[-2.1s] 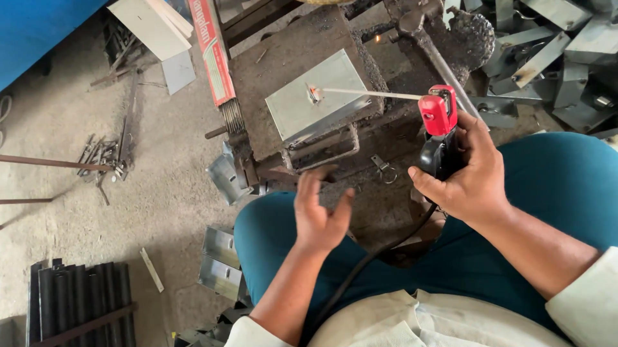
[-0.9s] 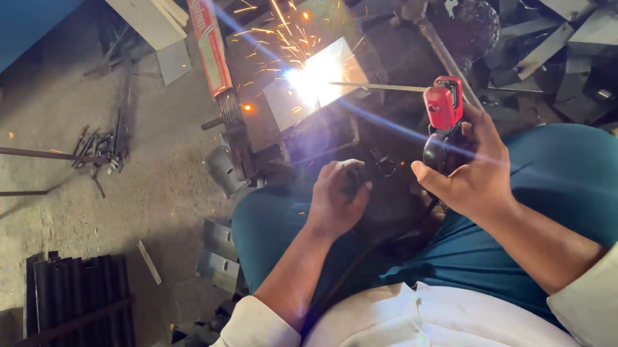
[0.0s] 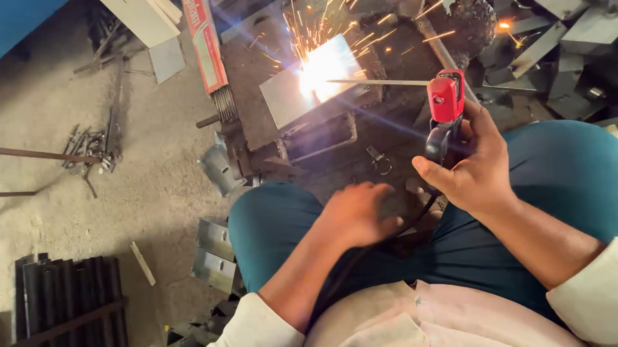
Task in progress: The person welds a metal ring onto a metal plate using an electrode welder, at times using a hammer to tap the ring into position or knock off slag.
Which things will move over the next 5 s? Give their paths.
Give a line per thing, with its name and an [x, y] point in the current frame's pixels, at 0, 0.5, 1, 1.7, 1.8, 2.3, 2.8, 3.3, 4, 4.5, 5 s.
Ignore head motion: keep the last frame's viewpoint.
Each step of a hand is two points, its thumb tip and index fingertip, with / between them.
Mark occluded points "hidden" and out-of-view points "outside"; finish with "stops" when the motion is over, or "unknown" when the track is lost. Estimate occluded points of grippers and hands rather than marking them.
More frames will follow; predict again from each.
red and black electrode holder with rod: [444, 116] [375, 193] [321, 205] [304, 199] [305, 199] [307, 199] [305, 200] [305, 200] [306, 201] outside [601, 173]
left hand: [397, 220]/[389, 190] [404, 215]/[402, 199] [416, 212]/[415, 196] [419, 214]/[419, 194] [418, 213]/[419, 194] [417, 212]/[417, 191] [419, 213]/[419, 190] [418, 213]/[418, 188] [422, 211]/[420, 183] [388, 200]/[384, 169] [284, 144]/[238, 84]
right hand: [417, 160]/[450, 100] [376, 217]/[392, 169] [333, 224]/[318, 188] [317, 218]/[301, 183] [317, 218]/[301, 184] [319, 218]/[303, 182] [320, 218]/[300, 183] [319, 218]/[300, 182] [323, 217]/[300, 188] outside/[604, 68] outside

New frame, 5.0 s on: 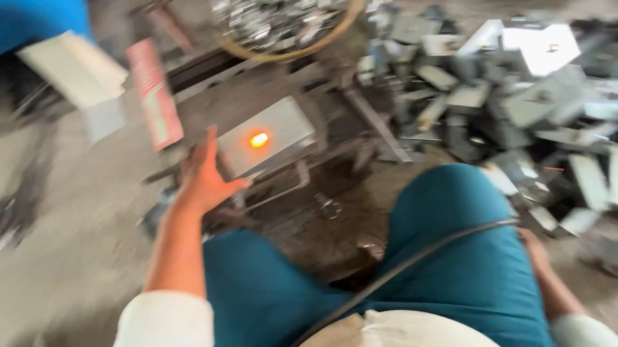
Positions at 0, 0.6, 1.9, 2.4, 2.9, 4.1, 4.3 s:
red and black electrode holder with rod: [490, 207] [484, 256] hidden hidden hidden hidden hidden
slotted metal box plate: [266, 140] [282, 165] hidden hidden hidden hidden hidden
slotted metal box plate: [161, 291] [161, 291] [161, 291] [161, 291] [116, 304] [304, 203] [319, 219]
left hand: [247, 182]/[209, 126] [277, 186]/[294, 135] [194, 303]/[185, 297] [202, 310]/[186, 302] [83, 307]/[89, 301] [331, 80]/[316, 79] [339, 56]/[325, 48]
right hand: [514, 220]/[505, 219] [491, 248]/[486, 255] unknown

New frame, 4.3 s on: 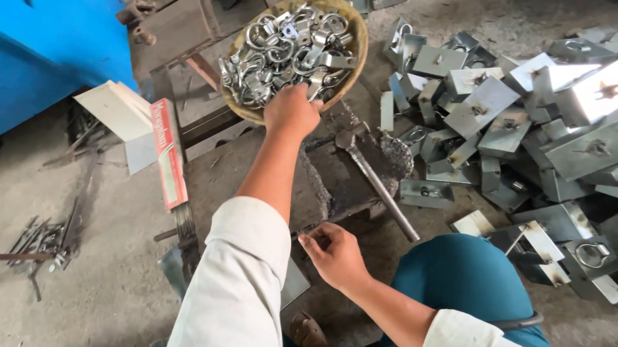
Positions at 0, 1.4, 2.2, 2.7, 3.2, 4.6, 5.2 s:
slotted metal box plate: [293, 278] [249, 253] [269, 248] [272, 243] [279, 228] [256, 202] [262, 177]
steel ring with hinged tab: hidden [299, 262] [252, 231] [251, 225] [254, 221] hidden hidden
steel-handled hammer: [372, 179] [372, 179] [362, 155] [337, 191] [306, 237] [375, 163] [385, 172]
small metal clasp with flat tab: hidden hidden hidden hidden hidden [226, 215] [235, 193]
left hand: [318, 101]/[304, 93] [273, 241]/[297, 245] [238, 211]/[238, 207] [233, 206]/[239, 205] [245, 206]/[245, 201] [234, 215]/[227, 205] [231, 189]/[234, 184]
right hand: [302, 239]/[312, 246] [304, 264]/[309, 246] [376, 197]/[393, 186] [397, 245]/[400, 238] [347, 301]/[357, 304] [397, 207]/[400, 181] [475, 202]/[484, 187]

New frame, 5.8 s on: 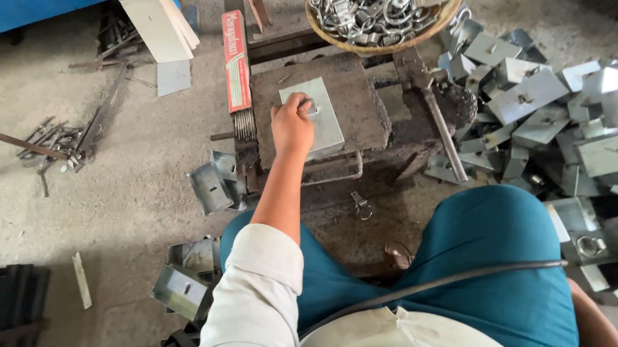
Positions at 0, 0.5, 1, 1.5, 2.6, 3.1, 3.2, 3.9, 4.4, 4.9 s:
red and black electrode holder with rod: hidden hidden [565, 150] [429, 150] [408, 162] [408, 162] [406, 163] [404, 164] [398, 172] [411, 163]
left hand: [301, 107]/[307, 100] [308, 100]/[310, 95] [311, 99]/[315, 94] stops

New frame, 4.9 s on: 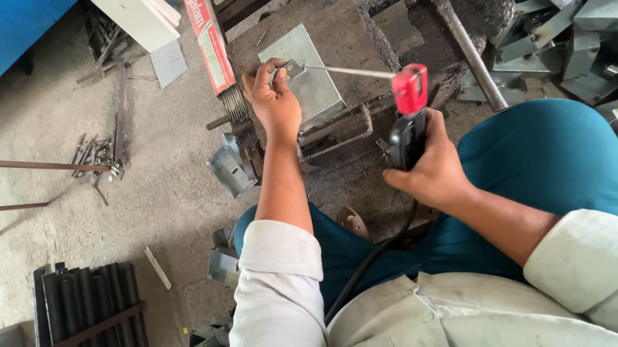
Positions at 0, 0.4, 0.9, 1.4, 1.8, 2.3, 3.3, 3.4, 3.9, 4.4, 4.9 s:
red and black electrode holder with rod: [409, 114] [424, 102] [397, 130] [400, 127] [401, 126] [399, 126] [412, 111] [412, 111] [410, 110] [386, 139] [422, 96]
left hand: [283, 71]/[285, 65] [283, 71]/[285, 64] [282, 71]/[284, 63] [282, 71]/[283, 64] [274, 68]/[269, 56] [286, 82]/[277, 63] [282, 70]/[283, 64] [282, 71]/[284, 64] [279, 70]/[275, 63] [281, 69]/[278, 66] [282, 70]/[280, 67]
right hand: [389, 172]/[414, 119] [389, 165]/[415, 119] [385, 175]/[412, 113] [386, 175]/[414, 112] [388, 175]/[410, 114] [387, 175]/[392, 150] [390, 170]/[413, 116] [390, 171]/[413, 115] [388, 170]/[408, 117] [390, 170]/[404, 113] [394, 143]/[407, 107]

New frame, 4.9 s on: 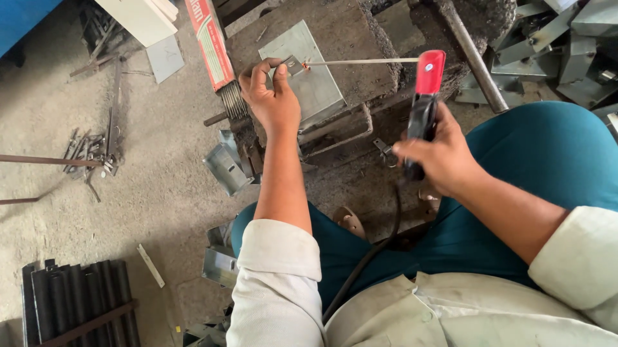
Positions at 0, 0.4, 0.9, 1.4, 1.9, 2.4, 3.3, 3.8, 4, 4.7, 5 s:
red and black electrode holder with rod: [425, 96] [428, 95] [427, 90] [403, 118] [404, 122] [402, 119] [402, 118] [404, 117] [402, 117] [400, 111] [438, 74]
left hand: [284, 67]/[282, 64] [284, 67]/[282, 63] [283, 69]/[281, 65] [282, 67]/[280, 62] [280, 66]/[280, 60] [282, 66]/[279, 61] [279, 64]/[270, 57] [279, 66]/[274, 61] [282, 63]/[268, 62] [279, 65]/[270, 62] [275, 66]/[257, 64]
right hand: [397, 143]/[410, 107] [405, 133]/[408, 113] [403, 135]/[411, 108] [389, 159]/[409, 111] [389, 161]/[408, 121] [389, 158]/[408, 114] [387, 159]/[401, 116] [389, 157]/[407, 112] [387, 156]/[405, 113] [383, 153]/[392, 117] [400, 124]/[431, 85]

